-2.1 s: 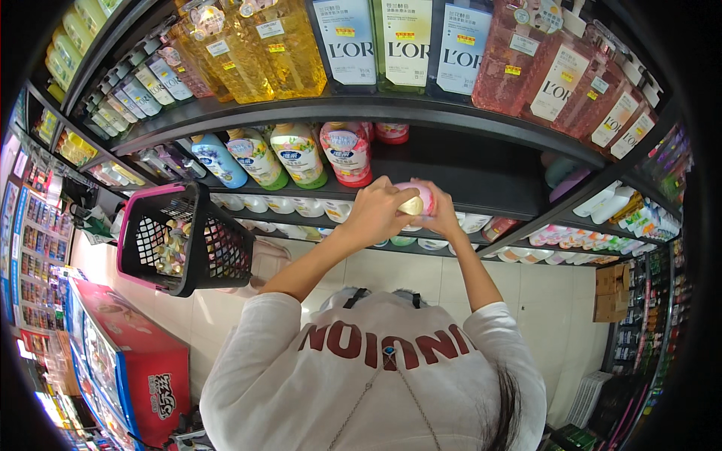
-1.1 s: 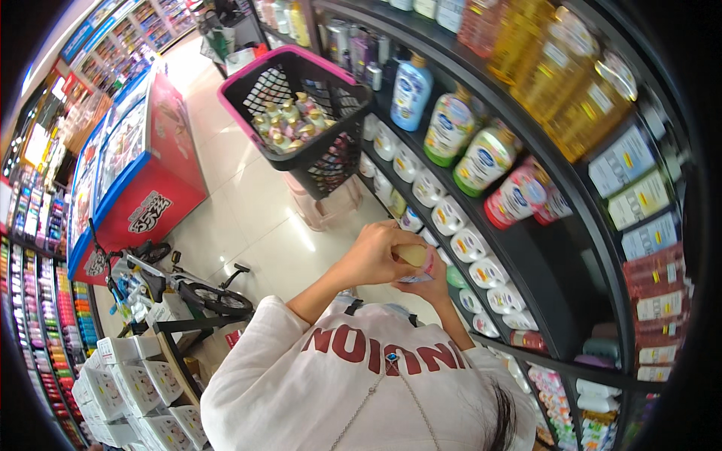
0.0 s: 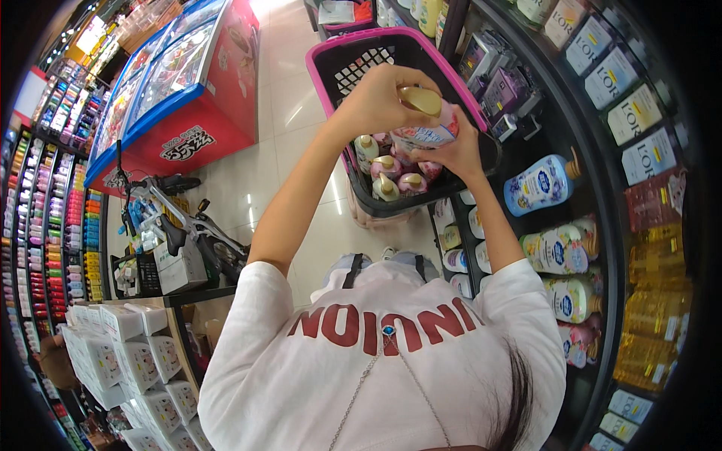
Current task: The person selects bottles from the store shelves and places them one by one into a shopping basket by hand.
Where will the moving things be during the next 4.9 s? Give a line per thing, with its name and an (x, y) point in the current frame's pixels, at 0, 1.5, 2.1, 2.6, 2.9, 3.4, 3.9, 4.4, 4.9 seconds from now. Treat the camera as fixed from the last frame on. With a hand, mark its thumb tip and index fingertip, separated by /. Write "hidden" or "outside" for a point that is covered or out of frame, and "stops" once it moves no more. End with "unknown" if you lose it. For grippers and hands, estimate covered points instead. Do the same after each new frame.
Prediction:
pink pump bottle with gold top: (424, 130) (384, 163) (381, 172) (382, 180) (381, 182) (382, 177) (379, 166) (385, 161) (385, 161)
left hand: (430, 124)/(434, 100) (381, 133)/(379, 127) (368, 136)/(372, 128) (367, 146)/(378, 137) (362, 152)/(374, 145) (366, 148)/(378, 146) (383, 141)/(390, 132) (440, 267)/(453, 258) (473, 355)/(486, 350)
right hand: (415, 151)/(435, 109) (385, 174)/(387, 149) (374, 169)/(382, 155) (371, 169)/(387, 161) (368, 170)/(388, 160) (382, 176)/(393, 165) (424, 182)/(429, 174) (454, 283)/(462, 274) (463, 379)/(471, 374)

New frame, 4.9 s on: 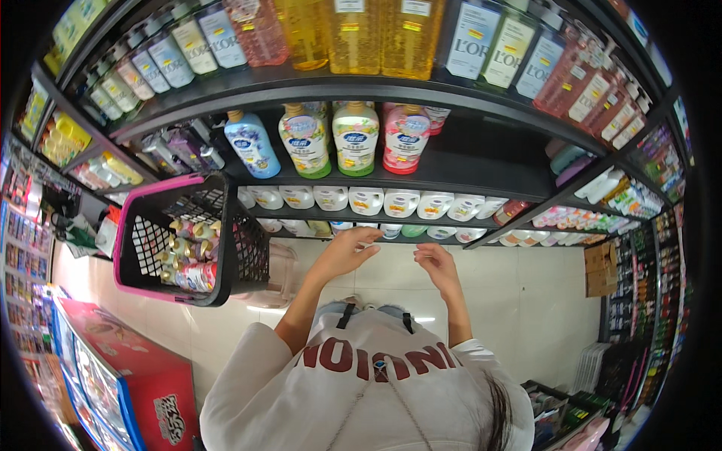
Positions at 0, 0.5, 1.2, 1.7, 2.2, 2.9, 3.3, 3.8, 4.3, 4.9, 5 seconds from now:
pink pump bottle with gold top: (438, 120) (438, 120) (438, 120) (438, 120) (448, 131) (481, 167) (479, 201) (432, 219) (284, 273) (166, 228) (168, 228)
left hand: (377, 250)/(380, 235) (407, 219)/(410, 206) (437, 160)/(433, 155) (426, 175)/(422, 169) (445, 163)/(438, 152) (478, 179)/(473, 159) (480, 198)/(473, 182) (434, 227)/(419, 202) (299, 264)/(273, 244) (163, 217)/(147, 213) (163, 218)/(151, 216)
right hand: (415, 259)/(415, 249) (449, 233)/(452, 220) (448, 108)/(456, 95) (434, 110)/(443, 94) (442, 147)/(449, 122) (460, 181)/(469, 150) (460, 222)/(460, 183) (410, 250)/(397, 202) (305, 282)/(271, 239) (182, 238)/(156, 205) (183, 237)/(158, 208)

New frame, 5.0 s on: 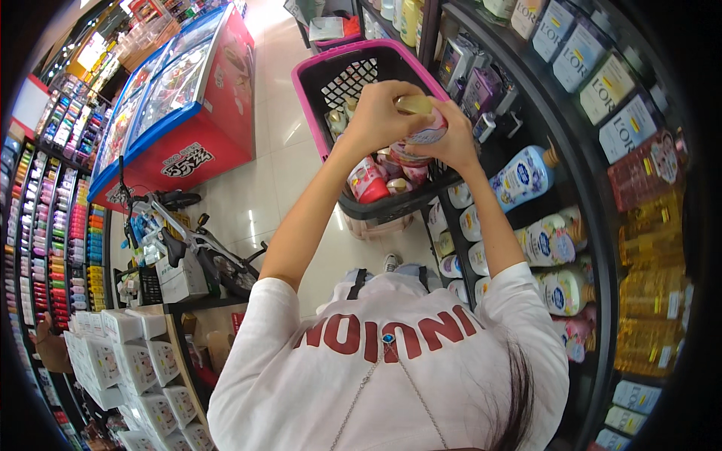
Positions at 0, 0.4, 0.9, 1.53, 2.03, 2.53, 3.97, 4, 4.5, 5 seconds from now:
pink pump bottle with gold top: (420, 133) (403, 151) (398, 152) (400, 149) (409, 162) (400, 165) (396, 147) (396, 147) hidden hidden
left hand: (428, 123)/(420, 103) (408, 121)/(399, 110) (393, 117)/(384, 115) (394, 118)/(391, 111) (385, 150)/(385, 146) (381, 162)/(382, 154) (403, 183)/(410, 178) (410, 187)/(417, 182) (486, 328)/(504, 310) (549, 348)/(577, 322)
right hand: (410, 148)/(427, 102) (404, 153)/(408, 124) (397, 150)/(396, 127) (402, 148)/(399, 129) (405, 171)/(399, 152) (415, 182)/(414, 170) (445, 228)/(448, 223) (448, 236)/(451, 231) (533, 345)/(554, 356) (553, 338)/(576, 333)

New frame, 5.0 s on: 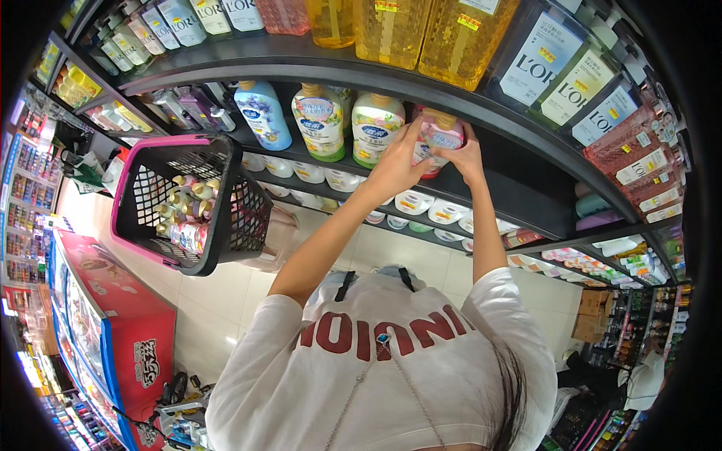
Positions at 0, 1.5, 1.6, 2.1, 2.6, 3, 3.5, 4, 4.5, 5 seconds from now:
pink pump bottle with gold top: (438, 141) (352, 222) (330, 220) (192, 199) (176, 190) (195, 194) (207, 195) (221, 197) (217, 205) (216, 205)
left hand: (431, 163)/(420, 120) (352, 213)/(347, 191) (323, 214)/(318, 189) (171, 201)/(153, 185) (165, 189)/(154, 186) (184, 197)/(178, 194) (196, 192)/(190, 193) (220, 195)/(212, 191) (236, 194)/(232, 191) (227, 209)/(223, 197)
right hand: (433, 152)/(451, 124) (354, 242)/(361, 202) (336, 241)/(341, 199) (220, 217)/(210, 171) (195, 203)/(185, 178) (212, 205)/(201, 186) (228, 201)/(210, 186) (238, 195)/(220, 188) (252, 187)/(234, 190) (240, 176)/(226, 179)

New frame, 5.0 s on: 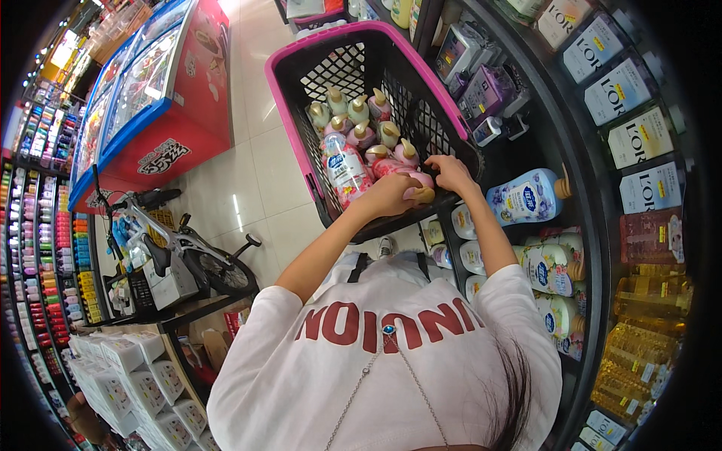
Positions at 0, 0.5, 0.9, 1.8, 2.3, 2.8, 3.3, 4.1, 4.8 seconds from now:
pink pump bottle with gold top: (561, 346) (561, 346) (561, 346) (555, 337) (554, 363) (541, 376) (538, 385) (536, 389) (508, 387)
left hand: (415, 206)/(421, 191) (432, 247)/(438, 238) (456, 315)/(466, 308) (536, 361)/(559, 341) (541, 362)/(567, 345) (536, 371)/(552, 366) (534, 380)/(548, 378) (530, 386)/(547, 382) (516, 384)/(535, 375)
right hand: (440, 180)/(428, 164) (453, 265)/(457, 253) (465, 332)/(474, 324) (559, 328)/(565, 321) (538, 343)/(563, 341) (525, 348)/(552, 346) (521, 355)/(547, 354) (515, 357)/(545, 357) (477, 361)/(504, 348)

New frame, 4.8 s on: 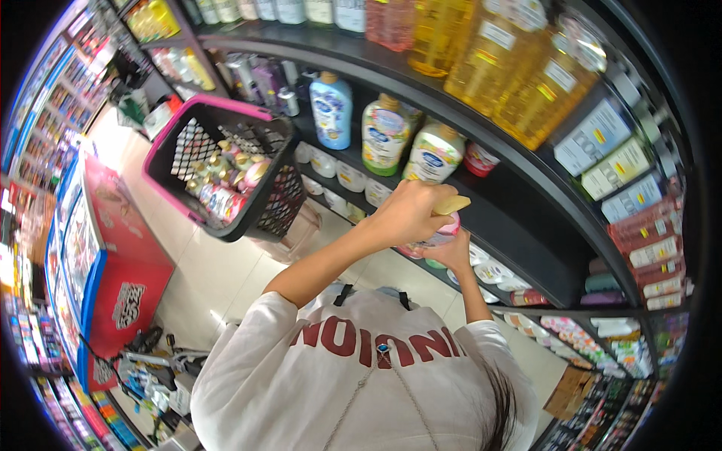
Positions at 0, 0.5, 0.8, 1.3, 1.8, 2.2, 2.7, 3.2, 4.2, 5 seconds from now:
pink pump bottle with gold top: (438, 231) (297, 176) (222, 150) (206, 143) (215, 143) (215, 155) (228, 162) (228, 162) (223, 160) (222, 154)
left hand: (445, 222)/(453, 198) (291, 172)/(279, 134) (206, 148)/(191, 118) (200, 140)/(190, 125) (209, 144)/(199, 133) (222, 152)/(212, 141) (248, 157)/(241, 157) (252, 190)/(248, 183) (256, 195)/(252, 193) (325, 224)/(329, 211)
right hand: (417, 250)/(435, 221) (317, 204)/(324, 170) (251, 174)/(252, 134) (225, 163)/(220, 135) (229, 159)/(225, 142) (238, 165)/(231, 146) (258, 161)/(256, 164) (240, 168)/(252, 173) (248, 166)/(253, 163) (367, 216)/(368, 210)

